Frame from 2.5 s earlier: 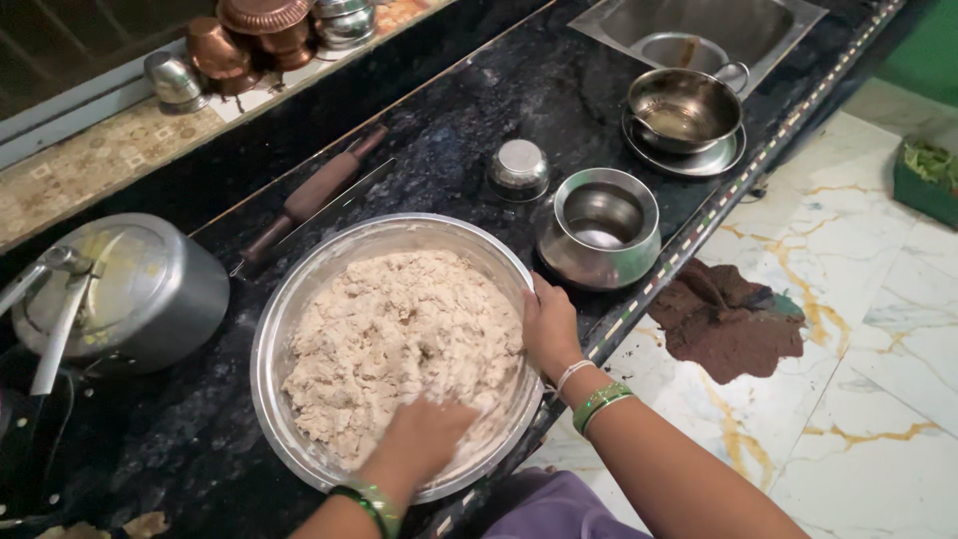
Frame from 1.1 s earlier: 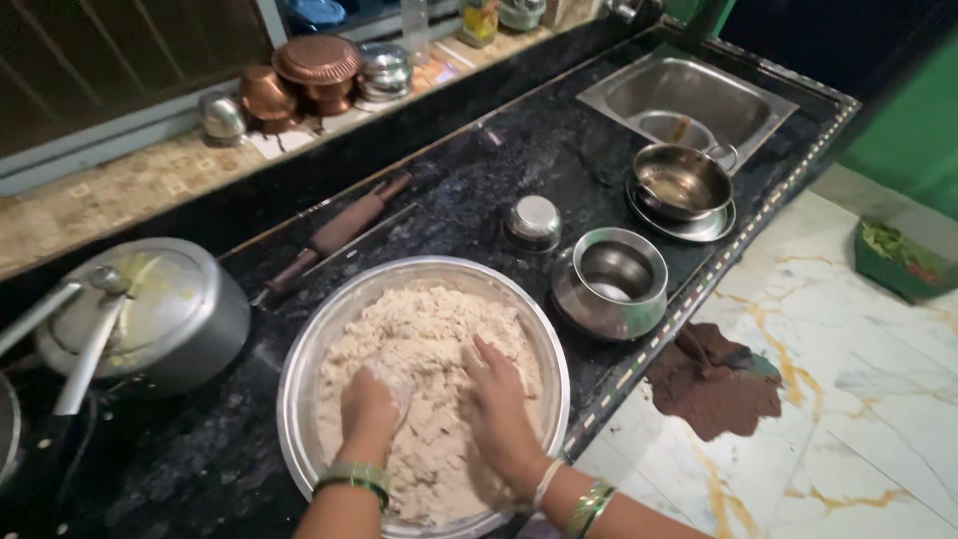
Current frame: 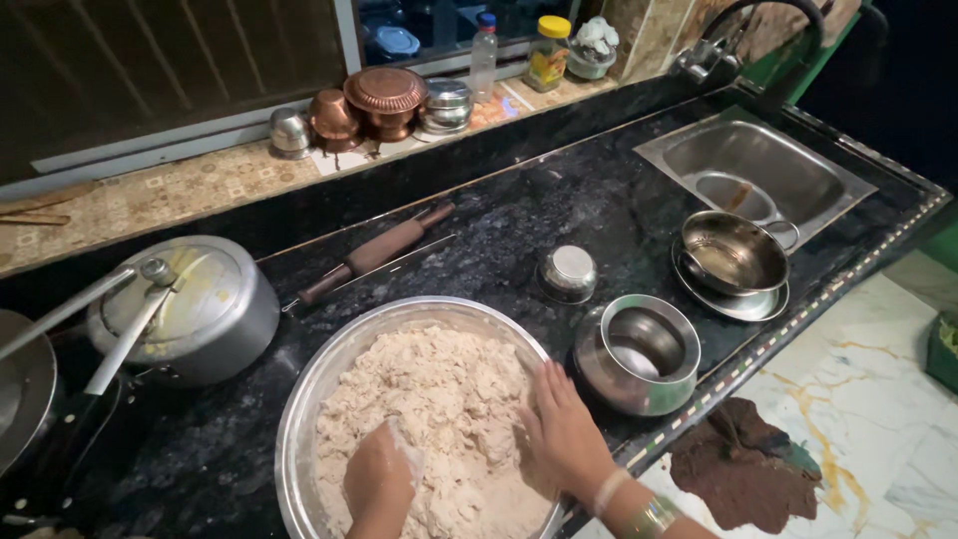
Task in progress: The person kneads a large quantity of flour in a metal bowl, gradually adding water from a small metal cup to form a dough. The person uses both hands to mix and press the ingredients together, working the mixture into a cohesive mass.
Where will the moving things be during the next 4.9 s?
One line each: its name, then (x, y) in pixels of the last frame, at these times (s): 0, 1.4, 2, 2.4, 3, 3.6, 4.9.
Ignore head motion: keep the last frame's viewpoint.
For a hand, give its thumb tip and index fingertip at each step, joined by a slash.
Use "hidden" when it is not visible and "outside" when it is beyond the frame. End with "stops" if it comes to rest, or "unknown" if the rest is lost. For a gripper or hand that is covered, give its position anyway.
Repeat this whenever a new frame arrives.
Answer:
round steel water pot: (636, 356) (636, 356) (636, 356) (636, 356) (624, 352) (606, 320) (507, 329)
left hand: (397, 442)/(390, 425) (426, 414)/(417, 390) (419, 419)/(415, 396) (417, 419)/(412, 386) (467, 390)/(447, 375) (461, 386)/(438, 376) (449, 403)/(441, 395)
right hand: (523, 411)/(542, 365) (485, 400)/(478, 406) (472, 398)/(457, 371) (482, 399)/(487, 351) (665, 352)/(680, 321) (649, 304)/(648, 262) (511, 336)/(496, 299)

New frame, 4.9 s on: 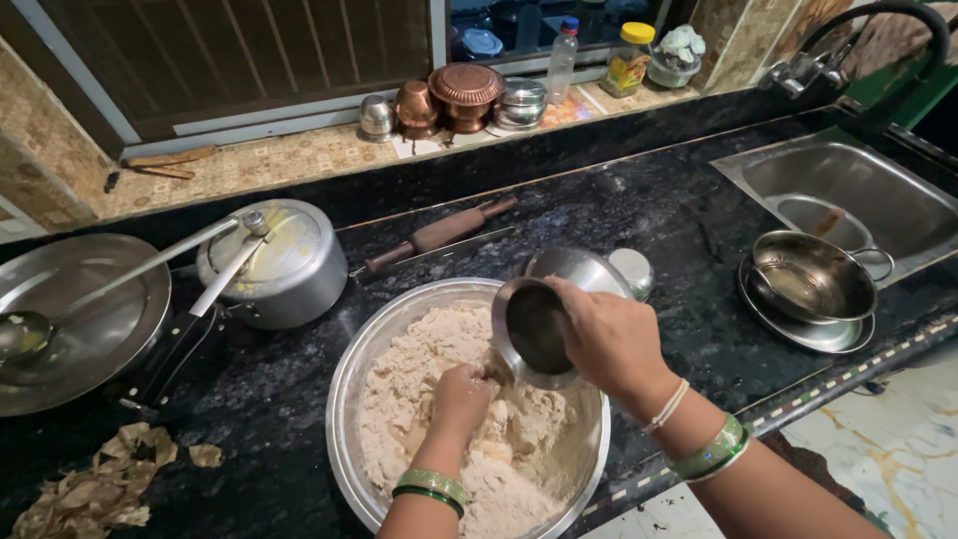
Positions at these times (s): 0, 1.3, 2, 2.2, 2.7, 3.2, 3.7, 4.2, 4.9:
large steel mixing bowl: (469, 415) (469, 415) (467, 405) (463, 407) (452, 414) (454, 411) (463, 373) (461, 387) (459, 406)
crumbly flour dough: (472, 415) (475, 411) (460, 400) (458, 405) (453, 410) (462, 403) (466, 366) (463, 375) (462, 400)
round steel water pot: (557, 314) (694, 364) (677, 359) stops
left hand: (493, 384)/(486, 376) (509, 375)/(493, 358) (556, 329)/(548, 326) (567, 345)/(562, 344) (572, 451)/(571, 454) (479, 523)/(497, 487) (462, 429)/(480, 378) (464, 400)/(469, 385) (447, 386)/(443, 377)
right hand: (560, 319)/(551, 281) (742, 357)/(750, 332) (608, 433)/(594, 429) (604, 422)/(582, 409) (599, 410)/(578, 400) (600, 411)/(599, 403) (575, 381)/(603, 358) (495, 386)/(510, 360) (579, 403)/(602, 375)

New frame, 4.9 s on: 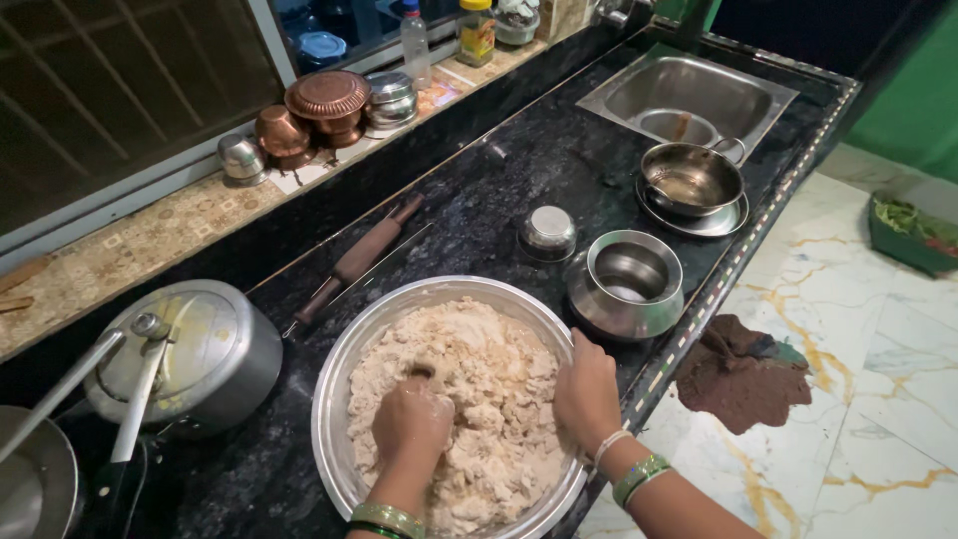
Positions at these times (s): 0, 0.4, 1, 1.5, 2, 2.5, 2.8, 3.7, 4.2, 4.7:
large steel mixing bowl: (452, 416) (455, 415) (456, 419) (455, 425) (462, 431) (456, 434) (458, 433) (439, 432) (448, 438) (444, 426)
crumbly flour dough: (457, 410) (463, 408) (455, 404) (462, 419) (465, 427) (465, 432) (466, 434) (441, 419) (450, 432) (452, 420)
left hand: (437, 403)/(428, 396) (433, 385)/(417, 369) (514, 332)/(499, 329) (500, 417)/(505, 395) (465, 465)/(478, 428) (461, 398)/(462, 408) (464, 397)/(459, 397) (562, 357)/(548, 347) (535, 495)/(539, 439) (440, 417)/(465, 385)
right hand: (565, 364)/(575, 330) (557, 334)/(561, 316) (555, 326)/(552, 312) (553, 336)/(546, 316) (553, 340)/(547, 314) (549, 333)/(546, 316) (553, 335)/(549, 319) (557, 315)/(553, 333) (536, 341)/(539, 313) (542, 336)/(547, 309)

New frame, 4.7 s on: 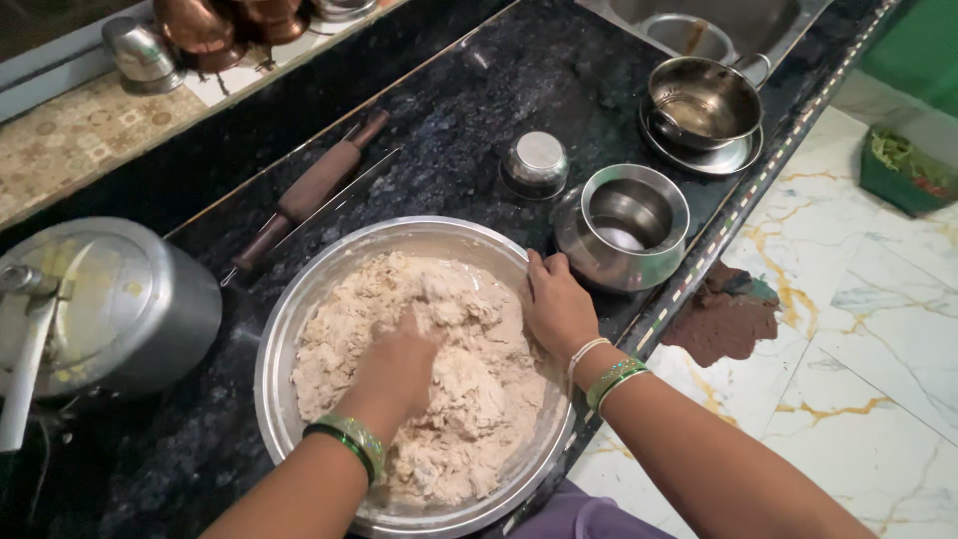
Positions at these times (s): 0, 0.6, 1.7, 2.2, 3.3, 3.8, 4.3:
large steel mixing bowl: (415, 377) (420, 375) (411, 385) (414, 383) (406, 371) (404, 394) (398, 410)
crumbly flour dough: (424, 379) (425, 370) (422, 378) (417, 395) (418, 371) (421, 386) (429, 405)
left hand: (410, 377)/(437, 340) (425, 341)/(418, 336) (473, 294)/(450, 266) (440, 409)/(461, 361) (429, 323)/(425, 337) (431, 368)/(415, 365) (406, 406)/(393, 396)
right hand: (524, 284)/(530, 252) (497, 418)/(502, 364) (516, 276)/(520, 262) (512, 272)/(516, 255) (513, 259)/(517, 243) (552, 348)/(553, 327) (538, 333)/(538, 305)

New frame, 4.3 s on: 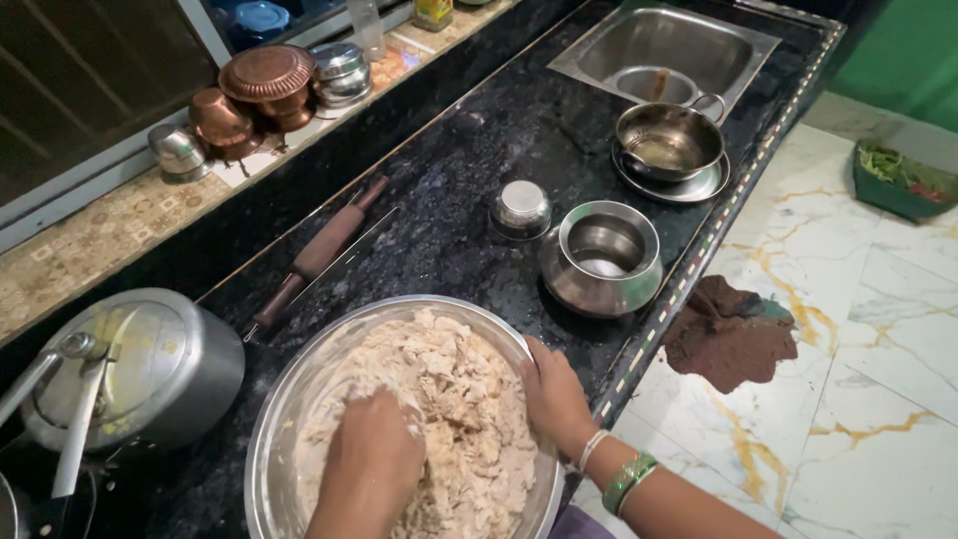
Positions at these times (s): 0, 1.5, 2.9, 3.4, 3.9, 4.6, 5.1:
crumbly flour dough: (424, 431) (410, 452) (417, 436) (400, 447) (410, 448) (411, 442) (413, 434)
left hand: (403, 432)/(392, 425) outside/(419, 505) (371, 383)/(317, 390) (437, 324)/(427, 331) (530, 414)/(527, 425) (413, 509)/(434, 486) (416, 436)/(420, 442)
right hand: (527, 364)/(527, 338) (504, 334)/(491, 309) (508, 339)/(504, 315) (509, 335)/(502, 315) (513, 334)/(504, 316) (514, 352)/(502, 313) (511, 350)/(508, 314)

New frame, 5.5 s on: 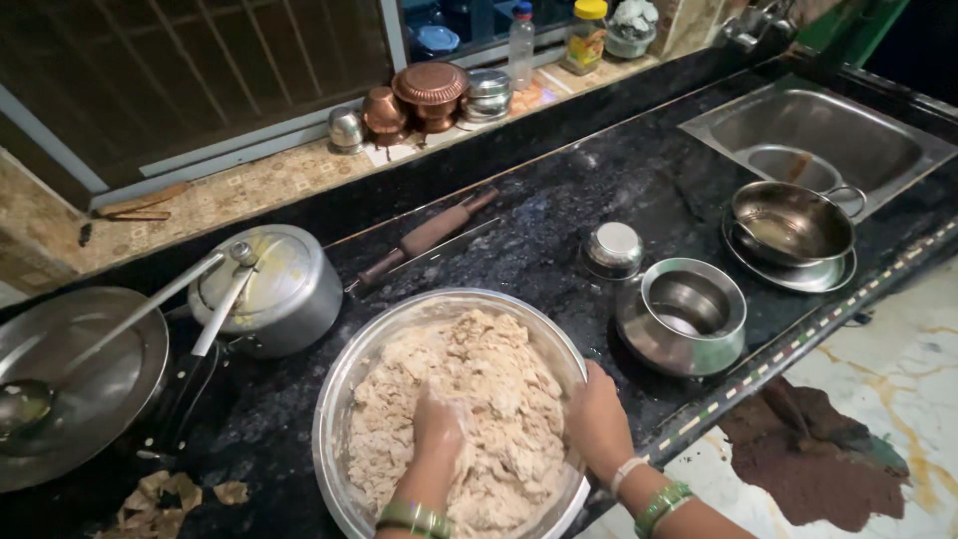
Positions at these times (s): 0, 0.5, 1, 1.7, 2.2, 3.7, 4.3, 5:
crumbly flour dough: (461, 422) (470, 428) (467, 432) (462, 448) (470, 425) (467, 428) stops
left hand: (459, 396)/(446, 385) (425, 352)/(407, 346) (522, 369)/(519, 360) (423, 511)/(464, 470) (485, 423)/(486, 424) (453, 491)/(454, 485) (453, 466)/(464, 444) (525, 377)/(497, 344)
right hand: (576, 387)/(582, 364) (562, 370)/(572, 350) (565, 366)/(575, 343) (567, 369)/(576, 344) (561, 367)/(575, 346) (562, 368)/(573, 345) (577, 398)/(592, 375) (579, 389)/(589, 381)

